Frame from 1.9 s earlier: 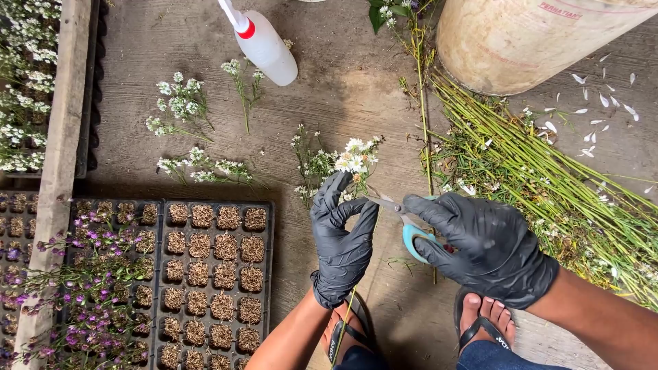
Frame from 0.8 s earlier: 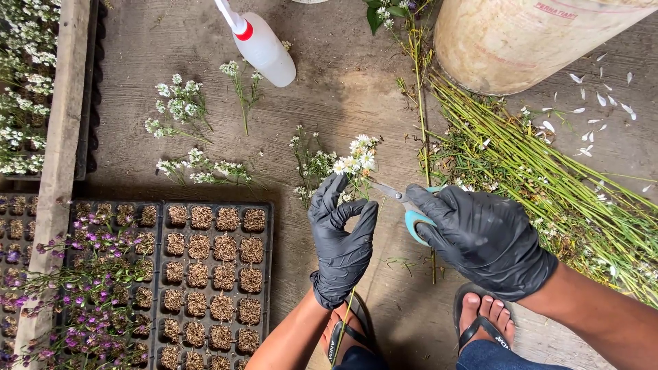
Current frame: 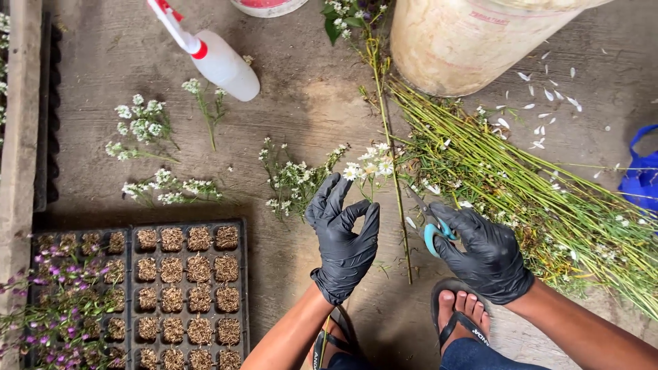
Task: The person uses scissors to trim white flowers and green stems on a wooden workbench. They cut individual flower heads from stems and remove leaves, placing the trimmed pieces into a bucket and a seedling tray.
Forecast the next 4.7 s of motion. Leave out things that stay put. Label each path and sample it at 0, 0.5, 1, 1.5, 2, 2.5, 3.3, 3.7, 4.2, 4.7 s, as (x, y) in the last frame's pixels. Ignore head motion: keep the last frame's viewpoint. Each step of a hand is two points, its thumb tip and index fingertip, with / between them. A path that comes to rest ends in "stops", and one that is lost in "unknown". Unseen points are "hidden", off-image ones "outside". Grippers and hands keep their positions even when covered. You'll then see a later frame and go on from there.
teal-handled scissors: (429, 218) (429, 215) (414, 208) (413, 206) (413, 205) (417, 208) (415, 204) (423, 216) (559, 34) hidden
long-stemmed white flower sprig: (372, 180) (378, 180) (374, 181) (376, 181) (377, 181) (374, 181) (377, 183) (367, 169) (292, 73) hidden
left hand: (376, 204)/(371, 198) (379, 206)/(378, 207) (376, 206)/(375, 209) (377, 208)/(377, 211) (377, 209)/(378, 213) (378, 208)/(376, 211) (378, 209)/(376, 215) (372, 202)/(372, 205) (307, 142)/(310, 158) unknown
right hand: (428, 232)/(426, 203) (435, 233)/(433, 198) (420, 227)/(417, 191) (419, 224)/(415, 189) (419, 225)/(415, 191) (422, 228)/(420, 188) (421, 224)/(419, 185) (429, 236)/(424, 195) (570, 103)/outside unknown

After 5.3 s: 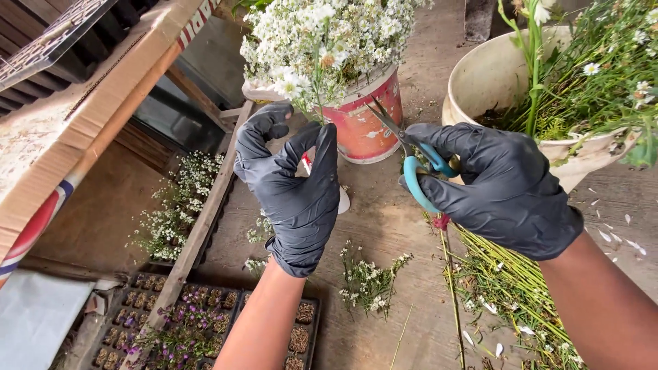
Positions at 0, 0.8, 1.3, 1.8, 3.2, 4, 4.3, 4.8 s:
teal-handled scissors: (410, 149) (395, 154) (382, 160) (384, 155) (384, 156) (403, 146) (398, 149) (391, 153)
long-stemmed white flower sprig: (311, 92) (327, 119) (340, 126) (346, 124) (346, 123) (330, 121) (326, 117) (332, 120)
left hand: (321, 124)/(322, 131) (325, 149)/(327, 153) (342, 157)/(338, 164) (341, 157)/(342, 165) (343, 158)/(343, 172) (337, 155)/(335, 160) (338, 155)/(323, 143) (344, 160)/(327, 138)
right hand: (414, 173)/(407, 133) (395, 163)/(395, 123) (386, 162)/(384, 125) (392, 163)/(389, 129) (391, 163)/(386, 136) (402, 163)/(396, 131) (402, 163)/(395, 127) (392, 172)/(382, 135)

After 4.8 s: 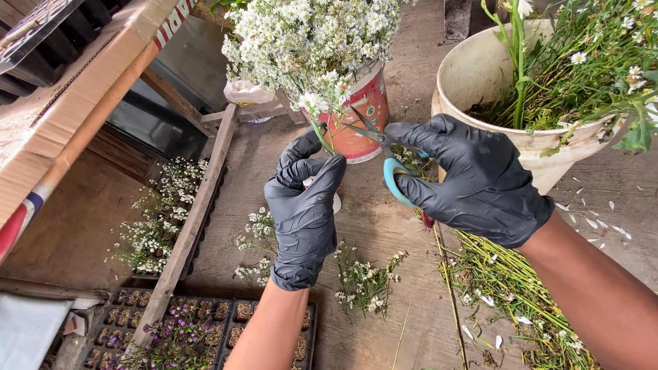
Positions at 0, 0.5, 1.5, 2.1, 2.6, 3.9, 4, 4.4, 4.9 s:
teal-handled scissors: (391, 149) (390, 144) (392, 144) (374, 166) (366, 188) (370, 198) (369, 198) (369, 198) (388, 171)
long-stemmed white flower sprig: (325, 117) (327, 117) (338, 124) (337, 128) (346, 146) (348, 154) (349, 155) (349, 155) (342, 148)
left hand: (340, 159)/(320, 136) (339, 162)/(333, 169) (349, 161)/(347, 179) (351, 160)/(351, 181) (368, 183)/(355, 190) (361, 197)/(354, 190) (364, 204)/(355, 188) (359, 196)/(355, 196) (346, 181)/(352, 188)
right hand: (393, 169)/(381, 131) (392, 163)/(387, 125) (395, 162)/(384, 127) (375, 178)/(361, 148) (365, 210)/(361, 161) (369, 217)/(372, 176) (368, 214)/(370, 175) (368, 211)/(371, 175) (384, 198)/(392, 157)

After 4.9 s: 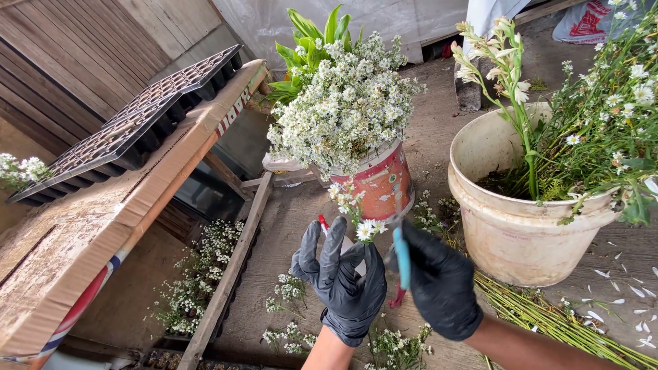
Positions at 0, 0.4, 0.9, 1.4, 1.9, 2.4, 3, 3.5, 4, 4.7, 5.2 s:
teal-handled scissors: (399, 236) (406, 222) (398, 223) (387, 229) (383, 234) (392, 223) (388, 226) (386, 225) (386, 225) (393, 227) (393, 228)
long-stemmed white flower sprig: (358, 218) (360, 218) (320, 203) (329, 198) (339, 198) (354, 205) stops
left hand: (361, 245)/(368, 252) (362, 242)/(366, 253) (346, 231)/(320, 216) (349, 231)/(355, 225) (354, 238)/(356, 232) (357, 244)/(356, 225) (363, 240)/(372, 248) (364, 239)/(371, 248) (365, 240)/(373, 251) (361, 244)/(362, 233) (362, 243)/(372, 252)
right hand: (397, 260)/(402, 224) (406, 249)/(408, 211) (401, 246)/(396, 209) (389, 247)/(381, 214) (385, 252)/(380, 212) (394, 241)/(390, 200) (394, 247)/(386, 206) (392, 245)/(386, 206) (391, 241)/(387, 206) (393, 246)/(386, 208) (400, 247)/(380, 218)

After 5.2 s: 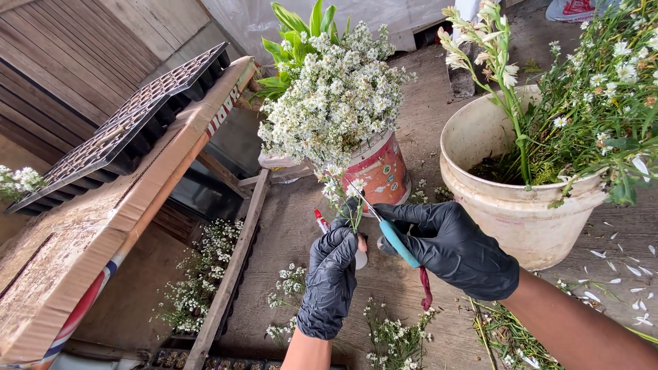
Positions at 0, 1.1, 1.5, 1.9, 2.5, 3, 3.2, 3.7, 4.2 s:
teal-handled scissors: (381, 221) (379, 222) (380, 221) (381, 220) (392, 207) (398, 203) (400, 203) (393, 218) (393, 216)
left hand: (353, 237)/(362, 246) (355, 239)/(360, 244) (355, 237)/(362, 246) (352, 243)/(345, 229) (354, 238)/(361, 246) (349, 231)/(355, 235) (342, 231)/(350, 236) stops
right hand: (388, 240)/(368, 211) (386, 239)/(369, 213) (383, 242)/(367, 211) (385, 237)/(366, 211) (398, 226)/(387, 194) (403, 224)/(394, 188) (408, 225)/(397, 184) (391, 230)/(382, 199) (392, 229)/(382, 197)

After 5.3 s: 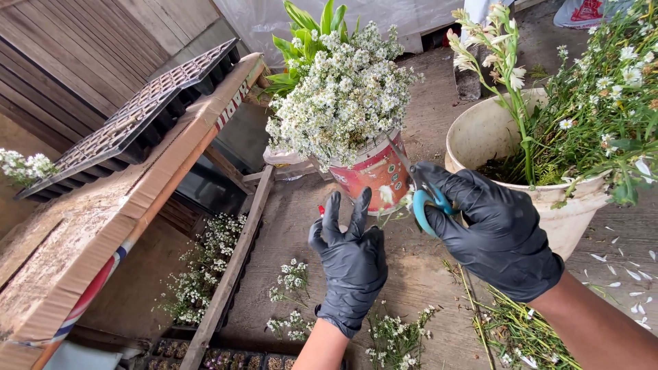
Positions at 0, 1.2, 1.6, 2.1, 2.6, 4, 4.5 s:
teal-handled scissors: (422, 187) (428, 182) (421, 185) (413, 199) (430, 210) (418, 360) outside
long-stemmed white flower sprig: (394, 206) (364, 202) (334, 190) (340, 192) (337, 215) outside hidden
left hand: (375, 232)/(377, 213) (348, 226)/(358, 225) (346, 223)/(353, 217) (341, 222)/(345, 223) (336, 240)/(338, 247) outside unknown
right hand: (420, 200)/(420, 169) (429, 193)/(428, 165) (423, 201)/(421, 170) (414, 215)/(406, 183) (433, 221)/(427, 195) (435, 360)/(416, 354) outside

